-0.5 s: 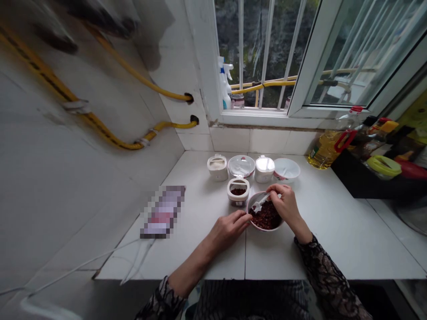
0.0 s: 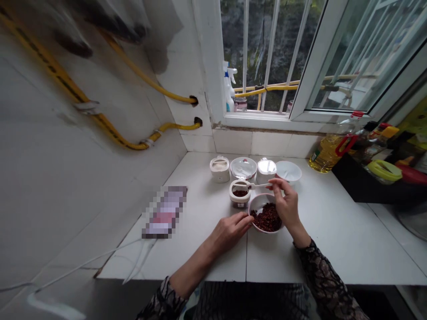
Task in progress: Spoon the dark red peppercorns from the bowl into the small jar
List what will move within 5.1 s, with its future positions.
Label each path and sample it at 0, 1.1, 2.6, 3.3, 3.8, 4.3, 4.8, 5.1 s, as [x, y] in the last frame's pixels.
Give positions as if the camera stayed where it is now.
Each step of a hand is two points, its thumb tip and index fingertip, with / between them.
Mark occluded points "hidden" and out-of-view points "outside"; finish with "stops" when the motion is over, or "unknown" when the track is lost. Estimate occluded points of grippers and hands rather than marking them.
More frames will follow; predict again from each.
small white plastic spoon: [261, 186] [263, 202] [265, 200] [266, 201] [263, 184] [269, 192] [264, 202] [266, 200]
right hand: [277, 185]/[272, 184] [272, 194]/[265, 197] [274, 194]/[268, 196] [275, 193]/[270, 195] [275, 181]/[272, 181] [280, 187]/[273, 188] [271, 195]/[265, 198] [275, 192]/[270, 195]

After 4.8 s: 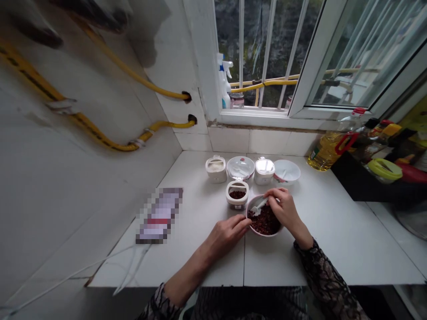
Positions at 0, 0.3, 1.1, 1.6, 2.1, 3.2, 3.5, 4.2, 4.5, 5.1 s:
small white plastic spoon: [262, 204] [264, 202] [249, 191] [264, 203] [261, 206] [256, 187] [251, 191] [262, 206] stops
right hand: [270, 197]/[264, 200] [274, 194]/[269, 197] [263, 194]/[254, 194] [270, 198]/[265, 202] [267, 199]/[261, 204] [269, 188]/[263, 187] [266, 194]/[256, 193] [270, 198]/[263, 201] [272, 197]/[265, 200] [274, 196]/[268, 198]

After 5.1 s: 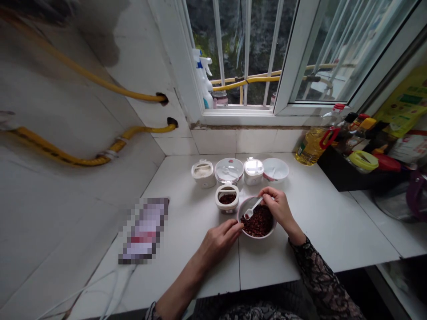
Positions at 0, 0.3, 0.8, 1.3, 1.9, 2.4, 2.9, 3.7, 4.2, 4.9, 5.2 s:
small white plastic spoon: [256, 205] [256, 204] [256, 203] [257, 201] [247, 192] [252, 207] [255, 205] [238, 196] [254, 205] [254, 199] [244, 194]
right hand: [264, 196]/[259, 199] [265, 195]/[260, 197] [265, 194]/[259, 197] [266, 193]/[261, 194] [261, 191]/[253, 193] [258, 200]/[252, 204] [265, 196]/[258, 200] [253, 199]/[241, 199] [259, 199]/[255, 203] [264, 192]/[258, 193] [257, 190]/[251, 189]

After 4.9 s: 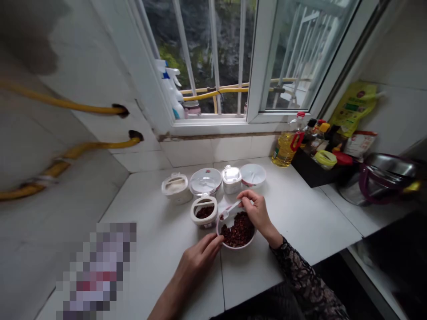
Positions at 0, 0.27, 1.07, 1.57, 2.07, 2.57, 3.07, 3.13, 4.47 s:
small white plastic spoon: [233, 207] [222, 203] [236, 208] [233, 216] [235, 213] [222, 202] [221, 204] [232, 204] [232, 205]
right hand: [242, 199]/[237, 200] [235, 198]/[229, 197] [243, 200]/[237, 205] [240, 205]/[233, 211] [243, 201]/[238, 205] [235, 194]/[230, 196] [236, 202]/[225, 204] [240, 199]/[232, 202] [241, 196]/[237, 197]

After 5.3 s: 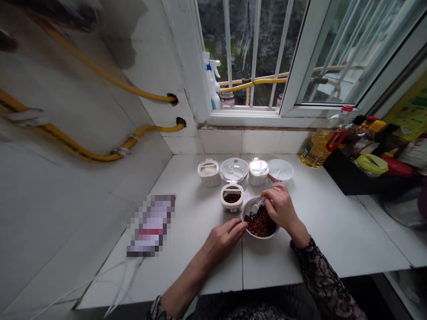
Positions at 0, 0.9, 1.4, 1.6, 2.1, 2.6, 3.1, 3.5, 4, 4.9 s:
small white plastic spoon: [260, 204] [258, 206] [243, 193] [248, 193] [258, 206] [258, 205] [259, 205] [260, 204] [242, 196] [259, 205]
right hand: [266, 198]/[260, 201] [267, 197]/[262, 200] [256, 196]/[246, 195] [261, 195]/[251, 194] [263, 200]/[259, 203] [268, 197]/[262, 201] [267, 197]/[261, 200] [268, 195]/[264, 198] [255, 199]/[245, 198] [269, 197]/[262, 200]

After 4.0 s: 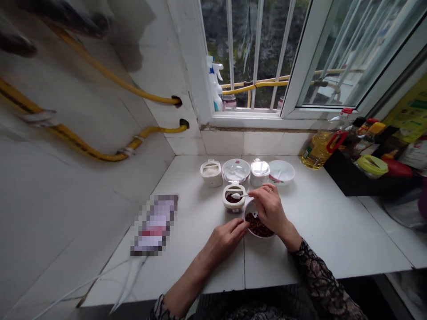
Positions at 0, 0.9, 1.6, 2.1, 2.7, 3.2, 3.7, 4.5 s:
small white plastic spoon: [244, 196] [261, 205] [255, 191] [263, 200] [260, 205] stops
right hand: [257, 199]/[247, 198] [270, 197]/[264, 200] [268, 188]/[263, 187] [271, 194]/[265, 198] [269, 197]/[264, 200] [264, 199]/[258, 203] [269, 197]/[264, 200] [268, 198]/[262, 200]

